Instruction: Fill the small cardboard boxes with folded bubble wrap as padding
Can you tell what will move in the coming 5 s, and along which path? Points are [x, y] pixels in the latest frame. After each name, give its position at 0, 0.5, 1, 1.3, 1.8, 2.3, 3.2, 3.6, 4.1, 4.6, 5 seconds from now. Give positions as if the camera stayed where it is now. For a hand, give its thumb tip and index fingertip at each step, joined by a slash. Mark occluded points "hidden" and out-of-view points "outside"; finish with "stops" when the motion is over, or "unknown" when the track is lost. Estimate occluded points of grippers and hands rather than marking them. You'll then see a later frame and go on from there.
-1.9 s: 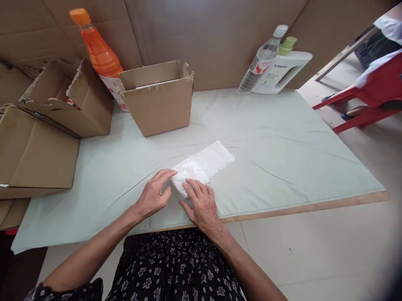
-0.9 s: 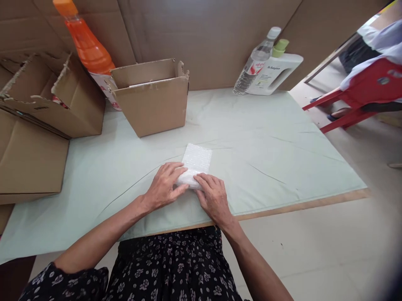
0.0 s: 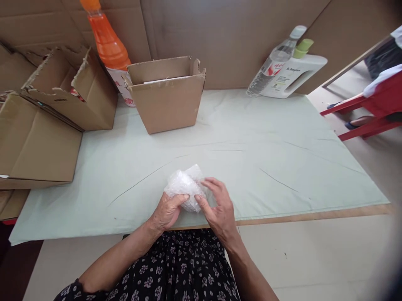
bubble wrap sheet: [186, 189] [186, 190] [188, 182] [186, 183] [193, 166] [215, 52] [137, 79] [136, 74] [141, 77] [138, 74] [133, 79]
left hand: [192, 194]/[192, 180] [190, 205]/[189, 178] [176, 196]/[180, 171] [182, 190]/[182, 171] [150, 115]/[151, 95] [140, 115]/[148, 110] [141, 113]/[146, 107] [141, 112]/[145, 107] [144, 110]/[146, 103] [145, 108]/[149, 108] [146, 107]/[150, 107]
right hand: [199, 194]/[200, 181] [193, 184]/[189, 183] [187, 189]/[186, 170] [189, 177]/[188, 170] [197, 164]/[197, 159] [216, 70]/[222, 48] [144, 77]/[147, 73] [136, 76]/[145, 72] [146, 86]/[149, 78] [143, 86]/[145, 82] [140, 87]/[146, 88]

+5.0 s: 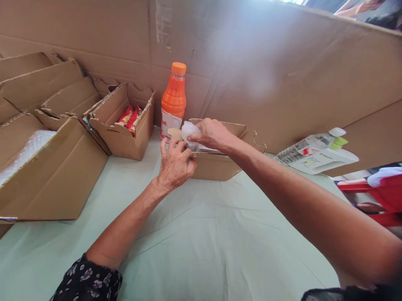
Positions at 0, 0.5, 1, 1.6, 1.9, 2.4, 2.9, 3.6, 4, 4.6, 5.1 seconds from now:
bubble wrap sheet: [190, 134] [192, 134] [188, 138] [192, 139] [189, 134] [182, 203] [124, 225] [107, 163] [110, 154] [108, 139] [107, 140]
small cardboard box with white carton inside: [215, 157] [217, 156] [216, 157] [219, 154] [217, 153] [226, 207] [166, 207] [133, 202] [120, 190] [91, 174] [92, 179]
left hand: [190, 159]/[192, 159] [192, 159]/[193, 157] [190, 160]/[192, 159] [183, 154]/[170, 130] [189, 164]/[185, 141] [186, 255]/[176, 217] [136, 284]/[109, 257] [83, 221]/[64, 201] unknown
right hand: [191, 139]/[195, 141] [195, 140]/[199, 144] [193, 141]/[193, 139] [275, 138]/[270, 135] [239, 165]/[239, 157] [253, 235]/[252, 227] [194, 217]/[199, 194] [171, 277]/[164, 256] [132, 237]/[138, 214] [118, 231]/[120, 198] [145, 261]/[137, 247]

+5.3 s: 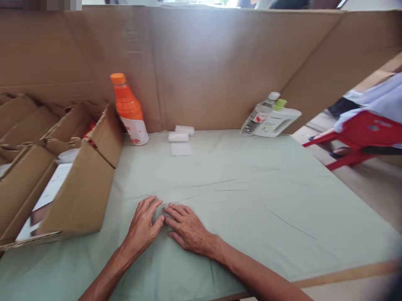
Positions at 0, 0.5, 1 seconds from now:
left hand: [160, 214]/[163, 202] [178, 203]/[180, 193] [177, 203]/[178, 193]
right hand: [170, 234]/[164, 221] [210, 208]/[206, 197] [208, 207]/[205, 197]

